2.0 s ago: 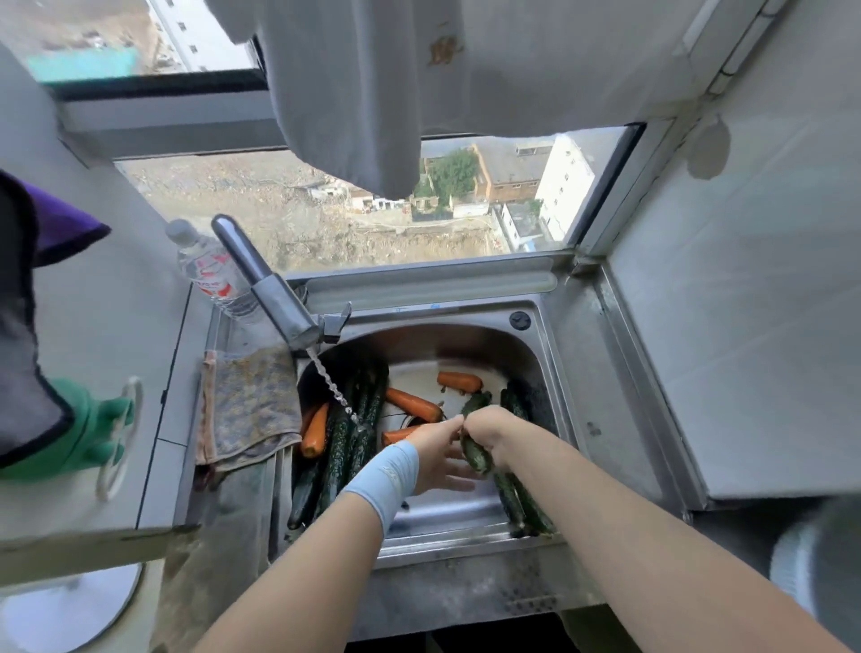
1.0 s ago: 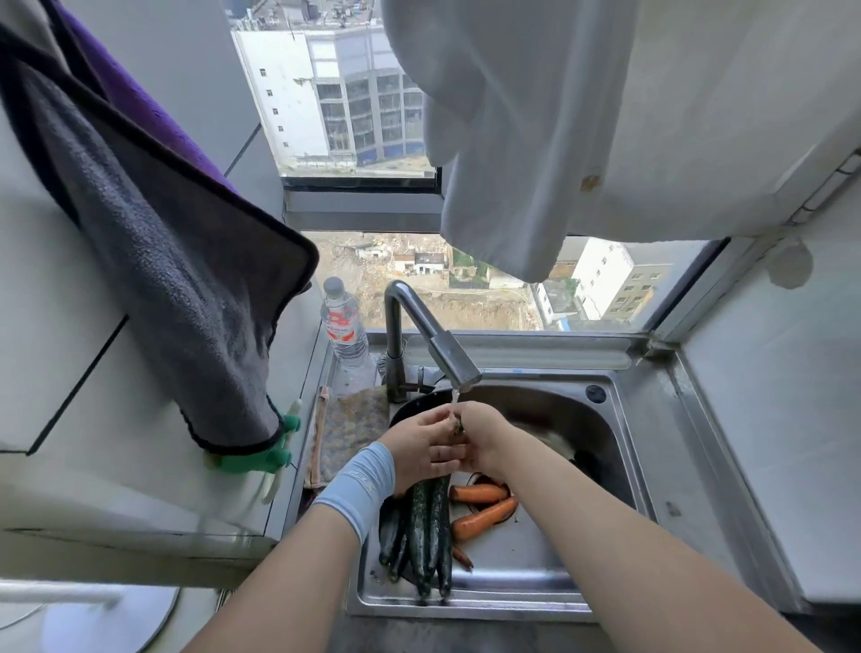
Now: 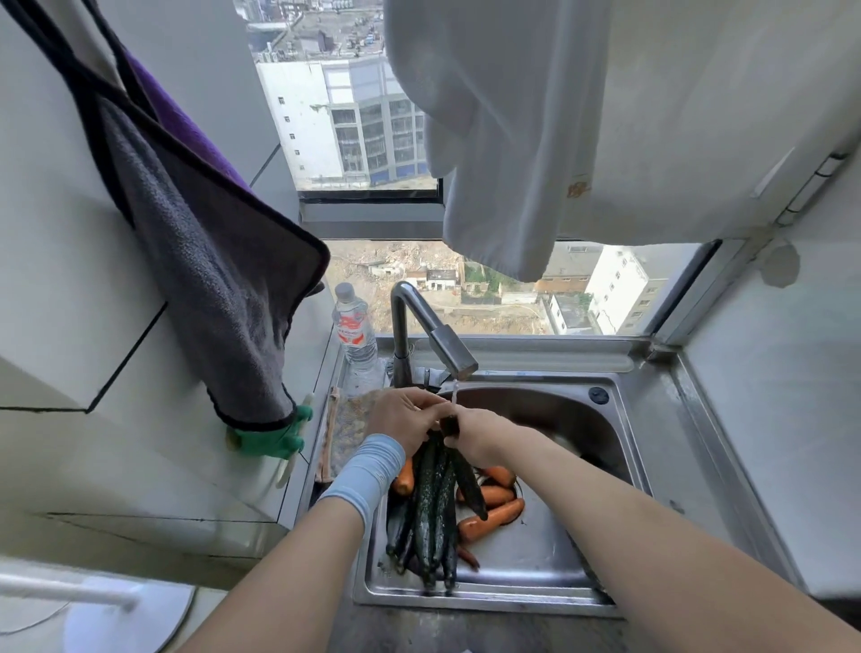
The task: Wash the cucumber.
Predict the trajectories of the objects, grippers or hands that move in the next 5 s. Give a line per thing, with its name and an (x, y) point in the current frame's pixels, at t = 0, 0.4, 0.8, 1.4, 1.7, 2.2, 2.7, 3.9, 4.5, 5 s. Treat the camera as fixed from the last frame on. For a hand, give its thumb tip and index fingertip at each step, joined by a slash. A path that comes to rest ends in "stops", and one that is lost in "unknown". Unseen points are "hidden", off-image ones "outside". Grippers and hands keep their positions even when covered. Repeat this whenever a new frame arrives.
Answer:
long thick green cucumber: (461, 466) (479, 453) (483, 479) (488, 485) (482, 476) (457, 428) (457, 437) (475, 422) (479, 419) (468, 418)
left hand: (452, 408)/(451, 408) (446, 391)/(440, 422) (458, 414)/(455, 407) (443, 429)/(424, 440) (446, 424)/(422, 440) (441, 415)/(447, 448) (457, 420)/(457, 448) (461, 414)/(447, 450) (454, 419)/(441, 450) (443, 420)/(438, 451)
right hand: (446, 438)/(444, 413) (463, 432)/(466, 418) (444, 430)/(452, 407) (440, 455)/(437, 451) (441, 451)/(439, 440) (451, 418)/(441, 424) (448, 419)/(443, 421) (456, 403)/(443, 416) (442, 423)/(440, 421) (433, 423)/(430, 424)

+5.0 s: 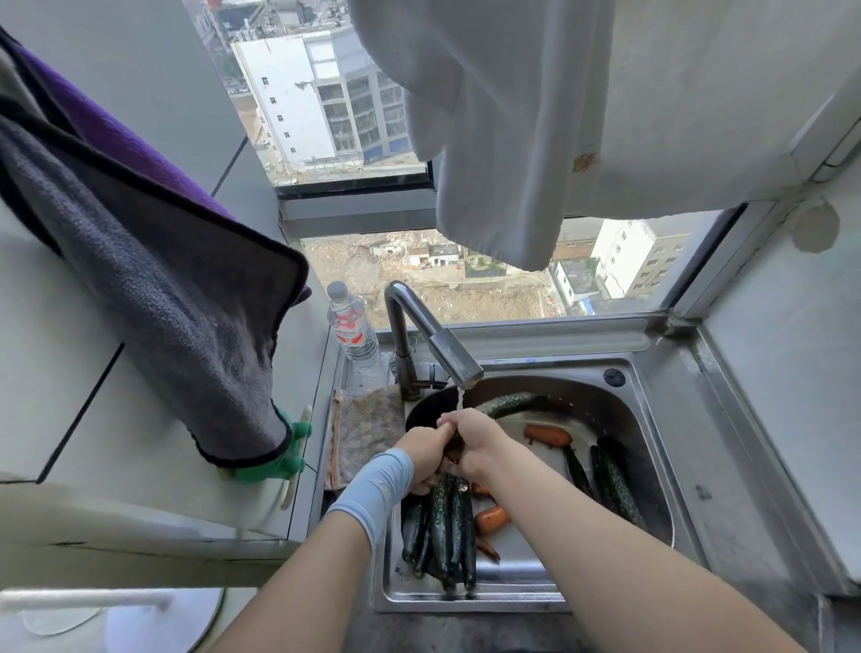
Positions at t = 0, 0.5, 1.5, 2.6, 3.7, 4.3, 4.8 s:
long thick green cucumber: (478, 417) (490, 432) (479, 423) (483, 438) (471, 493) (484, 469) (482, 422)
left hand: (451, 422)/(448, 455) (473, 432)/(485, 435) (460, 431)/(454, 455) (459, 448)/(459, 431) (479, 531)/(476, 526) (473, 516)/(479, 518) (460, 434)/(467, 448)
right hand: (442, 424)/(438, 426) (466, 415)/(456, 427) (447, 426)/(443, 435) (494, 455)/(487, 433) (457, 460)/(455, 462) (478, 453)/(482, 453) (477, 405)/(457, 427)

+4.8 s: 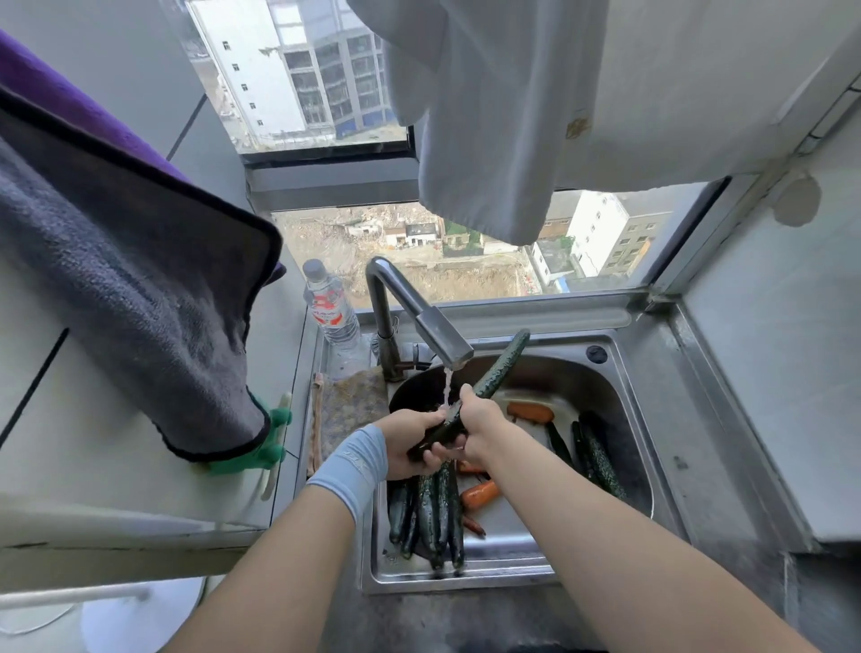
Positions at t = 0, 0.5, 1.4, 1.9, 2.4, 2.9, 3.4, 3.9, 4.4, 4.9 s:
long thick green cucumber: (468, 403) (469, 422) (462, 403) (473, 426) (442, 413) (439, 418) (432, 444) (432, 435) (431, 448) (460, 465)
left hand: (447, 415)/(453, 429) (452, 421)/(436, 448) (439, 422)/(440, 419) (459, 405)/(463, 418) (428, 413)/(435, 422) (436, 438)/(435, 446) (429, 480)/(430, 467) (449, 454)/(418, 470) (446, 458)/(446, 463) (460, 447)/(475, 456)
right hand: (463, 385)/(443, 408) (470, 401)/(440, 427) (442, 400)/(431, 410) (469, 404)/(461, 412) (432, 394)/(423, 410) (429, 404)/(413, 422) (458, 394)/(438, 416) (460, 379)/(439, 405) (445, 393)/(437, 400) (449, 441)/(449, 475)

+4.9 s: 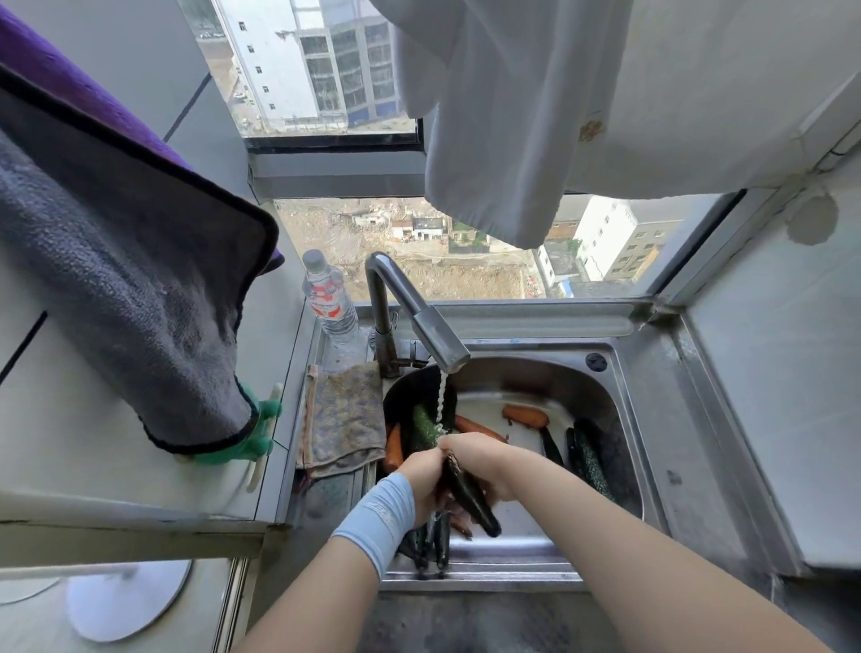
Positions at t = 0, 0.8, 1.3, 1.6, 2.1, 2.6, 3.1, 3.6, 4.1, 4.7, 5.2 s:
long thick green cucumber: (451, 467) (456, 440) (461, 452) (466, 440) (499, 458) (465, 450) (462, 452) (490, 459) (482, 468) (392, 476) (397, 481)
left hand: (453, 449)/(467, 459) (431, 410)/(443, 423) (418, 405)/(434, 414) (436, 408)/(452, 415) (401, 400)/(412, 409) (447, 421)/(464, 428) (400, 403)/(429, 418) (401, 412)/(415, 415) (457, 436)/(470, 445) (397, 465)/(406, 464) (415, 484)/(426, 481)
right hand: (441, 442)/(439, 476) (450, 446)/(467, 456) (466, 449)/(474, 476) (468, 450)/(474, 455) (490, 443)/(510, 473) (459, 440)/(473, 461) (465, 465)/(472, 471) (476, 474)/(502, 481) (457, 453)/(467, 466) (397, 480)/(399, 456) (423, 488)/(406, 471)

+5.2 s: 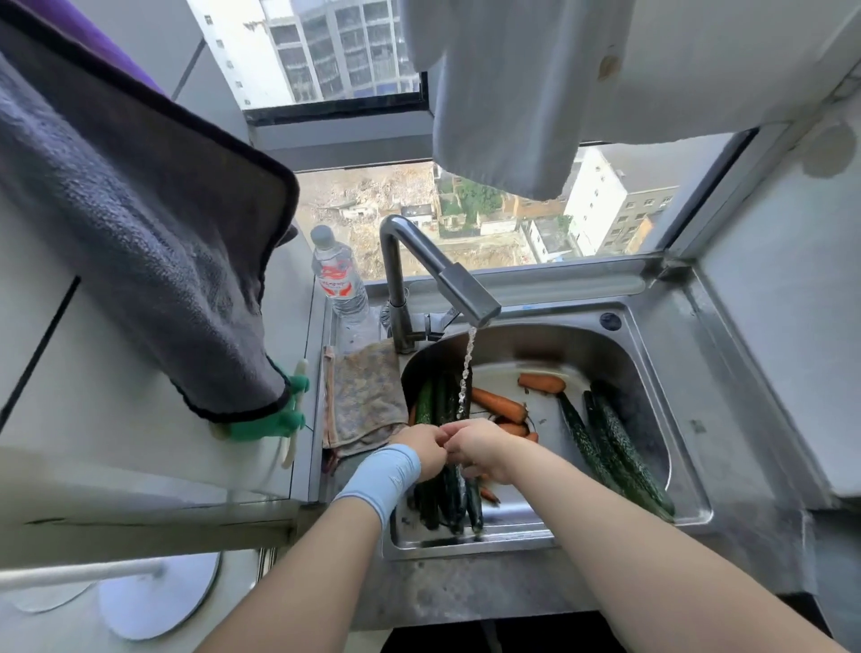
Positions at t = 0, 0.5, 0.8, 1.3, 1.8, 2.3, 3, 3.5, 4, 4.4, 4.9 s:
slender dark green cucumber: (631, 455) (631, 455) (685, 433) (681, 427) (501, 399) (454, 394) (511, 345) (516, 347) (486, 355) (525, 372) (514, 389)
left hand: (444, 452)/(453, 449) (561, 444)/(561, 454) (615, 451)/(605, 471) (595, 428)/(597, 446) (490, 437)/(487, 422) (450, 450)/(437, 413) (458, 422)/(456, 419) (452, 396)/(453, 397) (439, 407)/(438, 398) (468, 401)/(467, 390) (463, 400)/(470, 408)
right hand: (452, 455)/(433, 441) (596, 460)/(594, 446) (626, 458)/(628, 444) (601, 430)/(603, 440) (478, 399)/(479, 419) (472, 390)/(467, 376) (453, 388)/(446, 389) (494, 368)/(484, 372) (450, 374)/(449, 390) (491, 406)/(477, 381) (480, 390)/(484, 408)

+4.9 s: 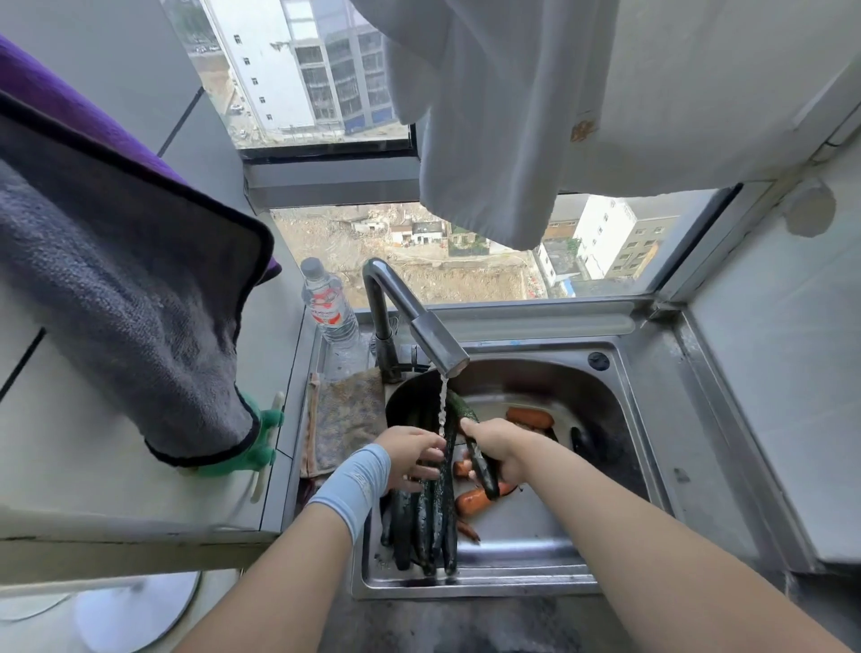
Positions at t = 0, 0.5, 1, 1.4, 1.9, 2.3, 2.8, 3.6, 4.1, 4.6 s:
slender dark green cucumber: (475, 444) (441, 419) (451, 413) (454, 411) (445, 456) (442, 439) (447, 429) (441, 435) stops
left hand: (441, 438)/(448, 446) (432, 428)/(440, 441) (457, 404)/(472, 410) (449, 406)/(453, 426) (432, 441)/(417, 461) (448, 420)/(451, 445) (444, 403)/(453, 419) (441, 413)/(449, 418) (443, 403)/(464, 429) (424, 404)/(446, 428)
right hand: (460, 428)/(463, 446) (448, 395)/(436, 420) (448, 391)/(433, 418) (440, 402)/(438, 422) (435, 436)/(430, 439) (443, 419)/(434, 452) (457, 420)/(459, 456) (461, 445)/(458, 468) (458, 433)/(458, 462) (449, 454)/(465, 462)

